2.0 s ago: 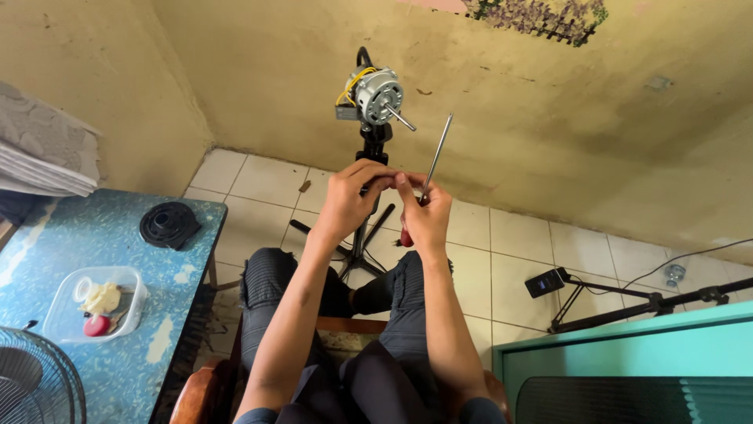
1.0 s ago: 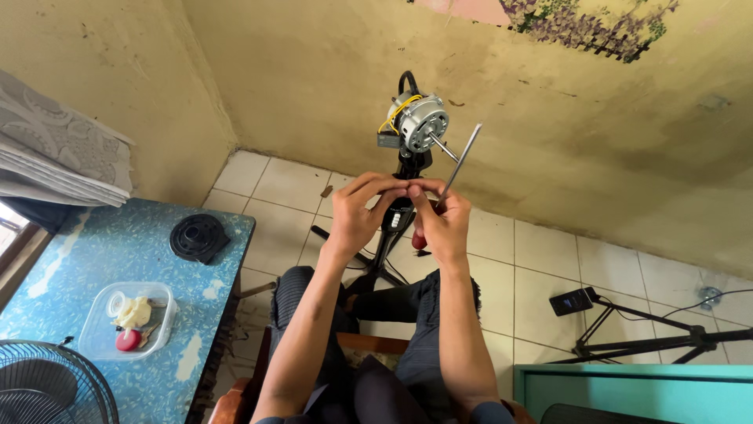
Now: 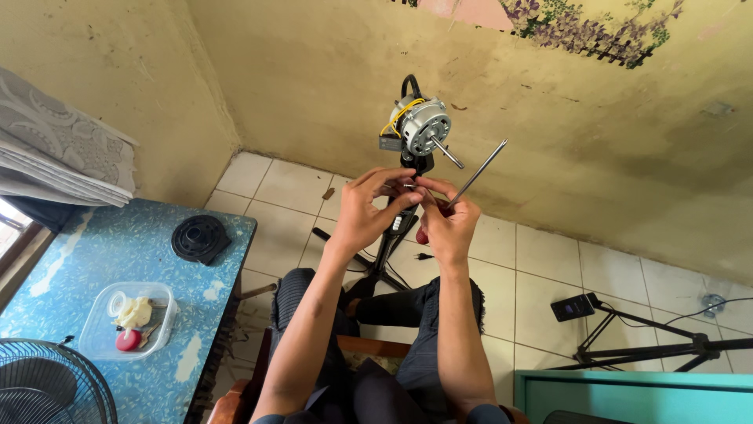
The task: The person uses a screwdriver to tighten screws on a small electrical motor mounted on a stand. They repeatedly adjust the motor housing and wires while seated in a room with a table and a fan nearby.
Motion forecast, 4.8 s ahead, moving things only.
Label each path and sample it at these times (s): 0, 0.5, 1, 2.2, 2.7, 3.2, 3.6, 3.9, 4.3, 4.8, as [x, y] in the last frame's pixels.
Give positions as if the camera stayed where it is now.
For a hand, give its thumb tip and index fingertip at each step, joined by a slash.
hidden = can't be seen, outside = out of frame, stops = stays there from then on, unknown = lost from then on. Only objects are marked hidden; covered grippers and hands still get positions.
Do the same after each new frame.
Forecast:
red-handled screwdriver: [455, 198] [446, 201] [419, 193] [456, 190] [433, 186] [416, 187] [422, 182] [432, 181] [453, 186] [434, 181]
left hand: [413, 196]/[409, 175] [407, 177]/[404, 182] [382, 175]/[380, 179] [400, 166]/[399, 167] [371, 155]/[386, 158] [355, 143]/[375, 150] [357, 114]/[381, 113] [372, 122]/[383, 126] [378, 141]/[385, 148] [390, 155]/[397, 160]
right hand: [421, 191]/[419, 182] [414, 187]/[417, 183] [390, 184]/[389, 178] [435, 175]/[434, 180] [406, 170]/[407, 174] [396, 170]/[397, 173] [399, 169]/[401, 173] [410, 168]/[411, 174] [421, 169]/[426, 167] [420, 159]/[440, 146]

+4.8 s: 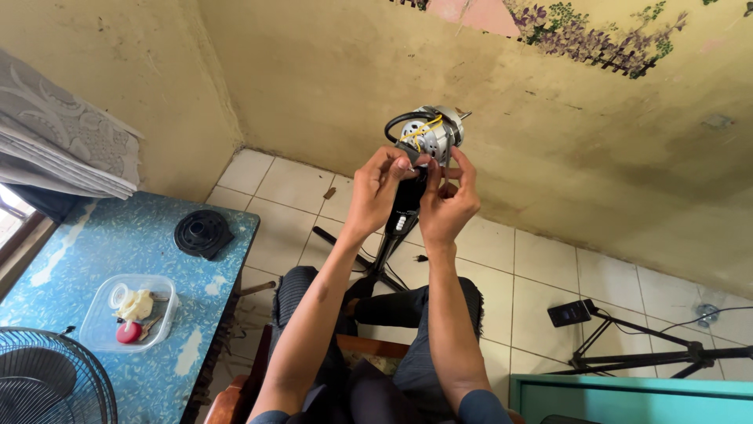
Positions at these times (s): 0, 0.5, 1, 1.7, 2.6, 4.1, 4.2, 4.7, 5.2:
red-handled screwdriver: [446, 184] [461, 181] [469, 181] [466, 181] [467, 183] [453, 185] [453, 185] [454, 185] [465, 187]
left hand: [403, 157]/[410, 162] [378, 140]/[384, 146] [398, 172]/[402, 172] [427, 189]/[420, 182] [409, 180]/[402, 172] [405, 163]/[405, 157] [400, 162]/[404, 156] [400, 158]/[397, 149] [402, 156]/[403, 150]
right hand: [432, 162]/[452, 149] [442, 162]/[456, 151] [442, 165]/[459, 155] [442, 164]/[455, 156] [439, 163]/[455, 158] [429, 170]/[435, 165] [429, 170]/[435, 165] [428, 170]/[435, 168] [442, 168]/[442, 168]

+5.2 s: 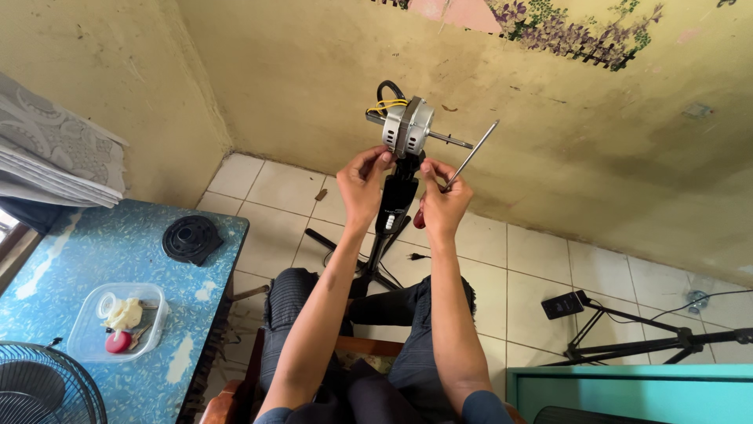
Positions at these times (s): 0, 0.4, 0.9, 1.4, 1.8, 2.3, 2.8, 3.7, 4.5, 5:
left hand: [385, 154]/[386, 147] [383, 151]/[385, 142] [393, 159]/[390, 147] [402, 164]/[399, 157] stops

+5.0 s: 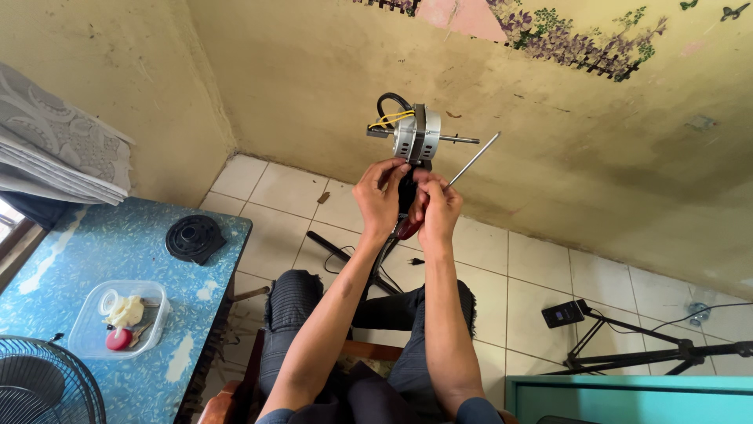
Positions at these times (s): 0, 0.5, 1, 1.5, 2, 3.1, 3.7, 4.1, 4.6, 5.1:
red-handled screwdriver: [442, 190] [447, 192] [426, 207] [428, 233] [423, 244] [427, 238] [433, 235] [437, 233] [429, 233] [387, 231]
left hand: [402, 167]/[400, 161] [405, 170]/[403, 164] [415, 184]/[419, 170] [406, 175]/[419, 172] [415, 169]/[415, 177] [424, 201]/[427, 209] [430, 195]/[436, 200] [438, 196]/[438, 204] [431, 196]/[437, 201] [399, 203]/[404, 205]
right hand: [426, 182]/[421, 173] [428, 181]/[425, 172] [436, 199]/[422, 196] [432, 223]/[419, 229] [427, 229]/[413, 235] [435, 218]/[419, 222] [442, 251]/[420, 237] [451, 239]/[433, 235] [445, 159]/[436, 147] [425, 166]/[427, 157]

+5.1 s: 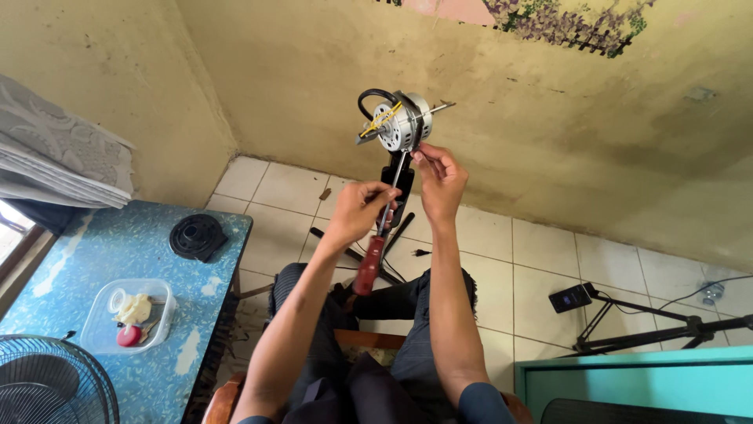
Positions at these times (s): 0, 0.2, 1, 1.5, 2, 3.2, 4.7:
red-handled screwdriver: [384, 220] [358, 194] [319, 163] [319, 155] [317, 156] [316, 158] [321, 169]
left hand: [394, 192]/[399, 195] [372, 184]/[377, 184] [353, 165]/[358, 157] [356, 159]/[358, 155] [361, 159]/[359, 155] [359, 158]/[364, 153] [362, 154]/[365, 144]
right hand: [418, 156]/[420, 147] [416, 155]/[417, 148] [417, 156]/[435, 152] [415, 157]/[434, 151] [413, 157]/[432, 151] [410, 159]/[429, 152] [387, 161]/[408, 152]

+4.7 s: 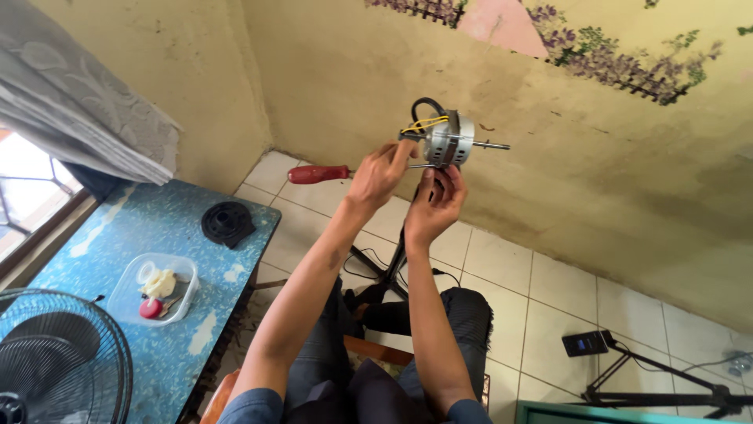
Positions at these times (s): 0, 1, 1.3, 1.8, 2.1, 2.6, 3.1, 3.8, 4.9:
left hand: [404, 162]/[410, 152] [414, 177]/[396, 172] [404, 168]/[405, 166] [401, 167]/[408, 163] [404, 169]/[410, 161] [408, 168]/[417, 160] [415, 171]/[416, 158] [406, 174]/[412, 167] [406, 172]/[409, 168]
right hand: [428, 171]/[450, 166] [435, 163]/[449, 168] [437, 166]/[451, 168] [441, 166]/[451, 165] [440, 166]/[452, 167] [434, 166]/[458, 165] [432, 164]/[456, 167] [433, 167]/[454, 167] [445, 168]/[460, 163]

